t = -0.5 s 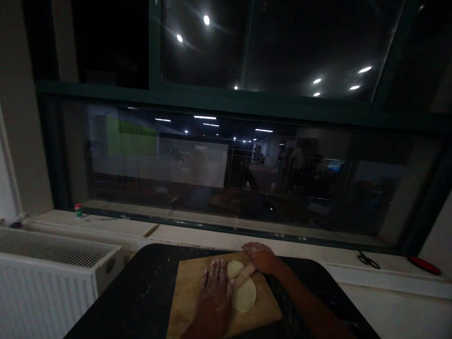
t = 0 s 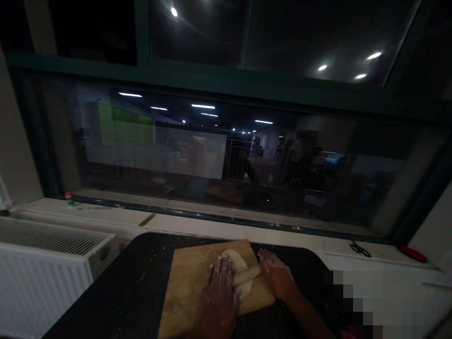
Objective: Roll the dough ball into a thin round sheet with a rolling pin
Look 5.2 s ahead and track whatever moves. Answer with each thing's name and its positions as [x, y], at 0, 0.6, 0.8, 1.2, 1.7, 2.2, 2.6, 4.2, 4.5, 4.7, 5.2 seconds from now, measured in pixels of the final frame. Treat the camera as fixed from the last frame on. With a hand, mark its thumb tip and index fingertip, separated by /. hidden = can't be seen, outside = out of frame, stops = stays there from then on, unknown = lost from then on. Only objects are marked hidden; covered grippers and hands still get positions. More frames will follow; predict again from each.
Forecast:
wooden rolling pin: [242, 277] [235, 262] [238, 262] [246, 273] [238, 258] [239, 263] [250, 285] [293, 273] [296, 272] [296, 271] [274, 272]
flat round of pale dough: [237, 273] [235, 274] [238, 275] [240, 270] [238, 273] [238, 273] [237, 270] [236, 274] [237, 278] [239, 264] [233, 290]
left hand: [233, 288]/[234, 265] [218, 266]/[224, 256] [226, 267]/[226, 252] [235, 281]/[234, 260] [222, 261]/[226, 252] [228, 261]/[228, 248] [234, 299]/[239, 275] [231, 258]/[226, 248] [239, 269]/[242, 250] [243, 257]/[244, 242] [222, 229]/[225, 230]
right hand: [264, 263]/[257, 255] [245, 230]/[240, 228] [246, 239]/[241, 237] [266, 261]/[259, 254] [249, 231]/[246, 231] unknown

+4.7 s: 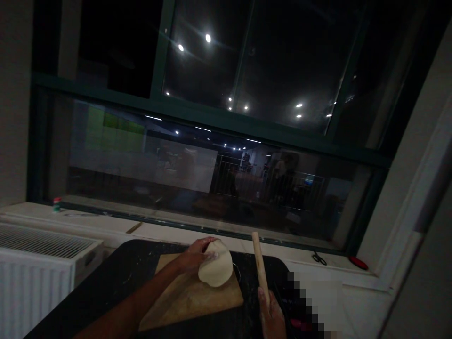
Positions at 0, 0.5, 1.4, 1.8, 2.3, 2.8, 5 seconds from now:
wooden rolling pin: [261, 271] [244, 272] [219, 278] [220, 283] [221, 277] [223, 291] [222, 278]
flat round of pale dough: [216, 264] [210, 285] [214, 285] [214, 284] [216, 286] [216, 285] [216, 274]
left hand: [219, 257]/[222, 247] [205, 234]/[207, 236] [204, 269]/[209, 261] [206, 275]/[210, 263] [205, 273]/[210, 265] [206, 285]/[212, 268] [206, 273]/[211, 260]
right hand: [260, 295]/[256, 294] [251, 288]/[250, 294] [235, 260]/[230, 259] [243, 274]/[238, 267] [236, 259]/[230, 252] [248, 294]/[239, 284] unknown

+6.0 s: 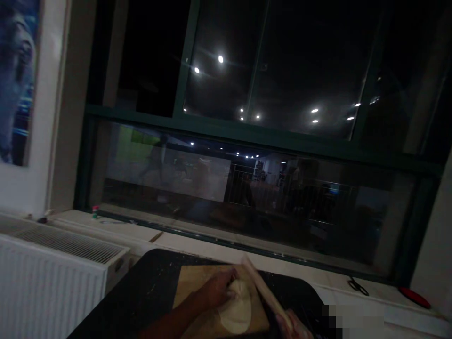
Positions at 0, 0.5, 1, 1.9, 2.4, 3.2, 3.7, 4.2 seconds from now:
wooden rolling pin: [266, 293] [269, 286] [271, 280] [233, 284] [236, 308] [234, 299] [234, 313] [234, 299]
flat round of pale dough: [232, 291] [230, 290] [230, 292] [231, 293] [228, 307] stops

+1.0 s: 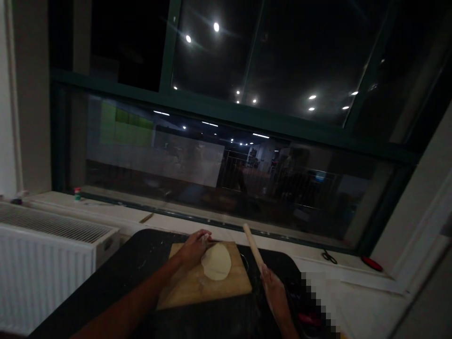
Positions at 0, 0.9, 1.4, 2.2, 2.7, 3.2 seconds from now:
wooden rolling pin: [257, 256] [223, 261] [224, 280] [223, 273] [223, 284] [223, 273]
flat round of pale dough: [219, 267] [220, 268] [217, 280] stops
right hand: [257, 272]/[256, 276] [239, 251]/[234, 247] unknown

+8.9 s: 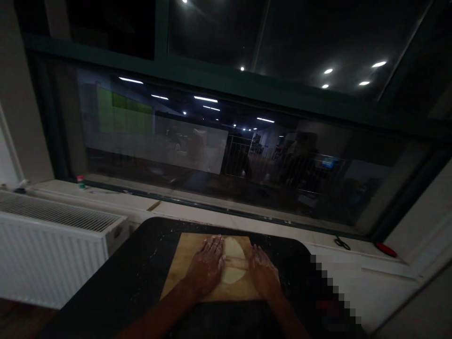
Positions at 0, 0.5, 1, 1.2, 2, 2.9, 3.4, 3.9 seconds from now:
wooden rolling pin: [233, 262] [233, 258] [232, 256] [233, 259] [226, 249] [230, 290] [226, 254] [229, 263]
flat round of pale dough: [232, 261] [231, 261] [231, 263] [232, 261] [230, 256] [225, 268] [226, 270] [228, 271]
left hand: [223, 257]/[225, 241] [221, 253]/[223, 240] [221, 249]/[224, 234] [222, 258]/[228, 241] [216, 247]/[220, 240] [214, 281]/[225, 267] [213, 256]/[217, 242] [218, 274]/[223, 254]
right hand: [253, 260]/[251, 250] [247, 245]/[243, 237] [247, 241]/[241, 234] [253, 255]/[249, 246] [233, 226]/[230, 224] [249, 289]/[243, 281] [241, 234]/[238, 231] unknown

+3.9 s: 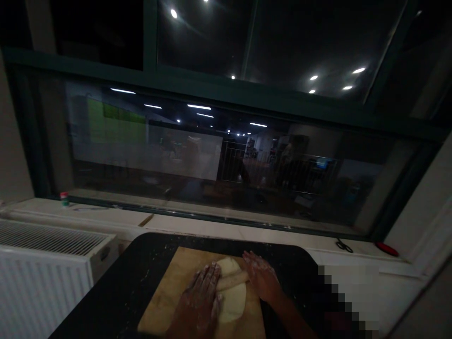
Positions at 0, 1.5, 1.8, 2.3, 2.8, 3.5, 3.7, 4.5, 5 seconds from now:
wooden rolling pin: [230, 282] [237, 270] [234, 280] [231, 294] [226, 278] [233, 291] [228, 276] [230, 284] [227, 263]
flat round of pale dough: [229, 291] [223, 279] [225, 280] [227, 281] [226, 282] [226, 278] [227, 281] [224, 273] [227, 274]
left hand: [218, 295]/[222, 271] [219, 319]/[227, 296] [211, 263]/[219, 251] [213, 290]/[224, 269] [214, 267]/[217, 252] [216, 298]/[223, 275] [215, 270]/[216, 252] [214, 295]/[223, 274] [215, 260]/[216, 248]

